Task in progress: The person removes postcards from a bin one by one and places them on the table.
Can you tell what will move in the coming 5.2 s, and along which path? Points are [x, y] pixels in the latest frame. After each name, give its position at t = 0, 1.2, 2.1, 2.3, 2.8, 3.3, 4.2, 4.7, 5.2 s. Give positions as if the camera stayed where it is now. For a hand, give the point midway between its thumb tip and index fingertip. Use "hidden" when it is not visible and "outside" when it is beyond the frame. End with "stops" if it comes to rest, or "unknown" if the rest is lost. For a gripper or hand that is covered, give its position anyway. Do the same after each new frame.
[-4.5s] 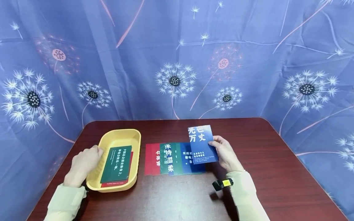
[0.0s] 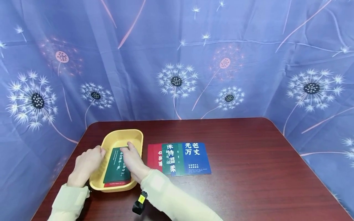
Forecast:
green postcard with two long lines of white text: [117, 165] [114, 161] [116, 153] [119, 152] [131, 143] [156, 136] [203, 145] [207, 152] hidden
right hand: [126, 144] [121, 153] [128, 153] [132, 150] [146, 145] [170, 138] [213, 144] [216, 151] unknown

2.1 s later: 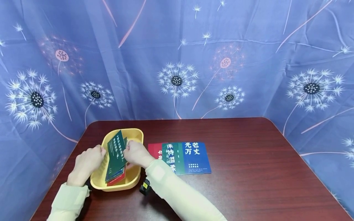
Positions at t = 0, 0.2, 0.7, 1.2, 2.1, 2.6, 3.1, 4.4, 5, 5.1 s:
green postcard with two long lines of white text: [116, 153] [119, 151] [131, 143] [157, 135] [203, 145] [207, 152] hidden [205, 157] stops
right hand: [128, 152] [132, 149] [146, 144] [170, 138] [214, 144] [216, 151] unknown

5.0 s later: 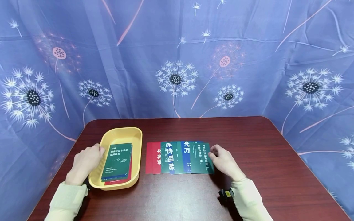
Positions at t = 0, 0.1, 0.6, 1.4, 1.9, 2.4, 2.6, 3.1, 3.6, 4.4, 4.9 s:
green postcard with small planet drawing: [117, 161] [117, 161] [117, 161] [117, 161] [117, 161] [115, 161] [114, 160] [113, 156] [116, 144] [139, 144] [168, 144]
right hand: [211, 152] [209, 151] [182, 150] [133, 146] [121, 147] [126, 144] [125, 146] [123, 152] [122, 145] [145, 139] [175, 139]

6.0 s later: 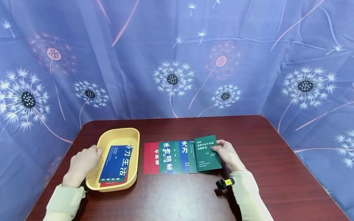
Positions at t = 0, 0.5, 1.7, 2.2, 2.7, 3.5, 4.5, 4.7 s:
right hand: [214, 146] [212, 146] [211, 149] [188, 141] [154, 138] [125, 145] [125, 146] [123, 148]

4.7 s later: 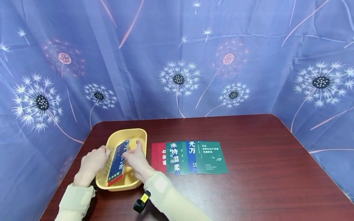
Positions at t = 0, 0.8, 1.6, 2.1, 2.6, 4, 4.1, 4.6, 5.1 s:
blue postcard with large white characters 努力生活: [118, 159] [118, 155] [119, 148] [134, 148] [163, 148] [222, 154] [221, 154] [219, 156] [219, 158]
right hand: [130, 148] [127, 155] [136, 152] [146, 146] [176, 145] [233, 153] [232, 154] [231, 157] [230, 161]

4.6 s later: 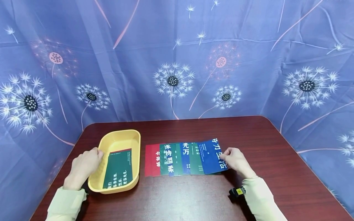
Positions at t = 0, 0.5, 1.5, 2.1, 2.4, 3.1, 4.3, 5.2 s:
green postcard with four lines of bold white text: [118, 169] [118, 169] [118, 169] [118, 169] [118, 169] [118, 169] [111, 166] [114, 159]
right hand: [224, 158] [224, 162] [205, 152] [157, 151] [138, 149] [127, 146] [114, 162] [122, 158]

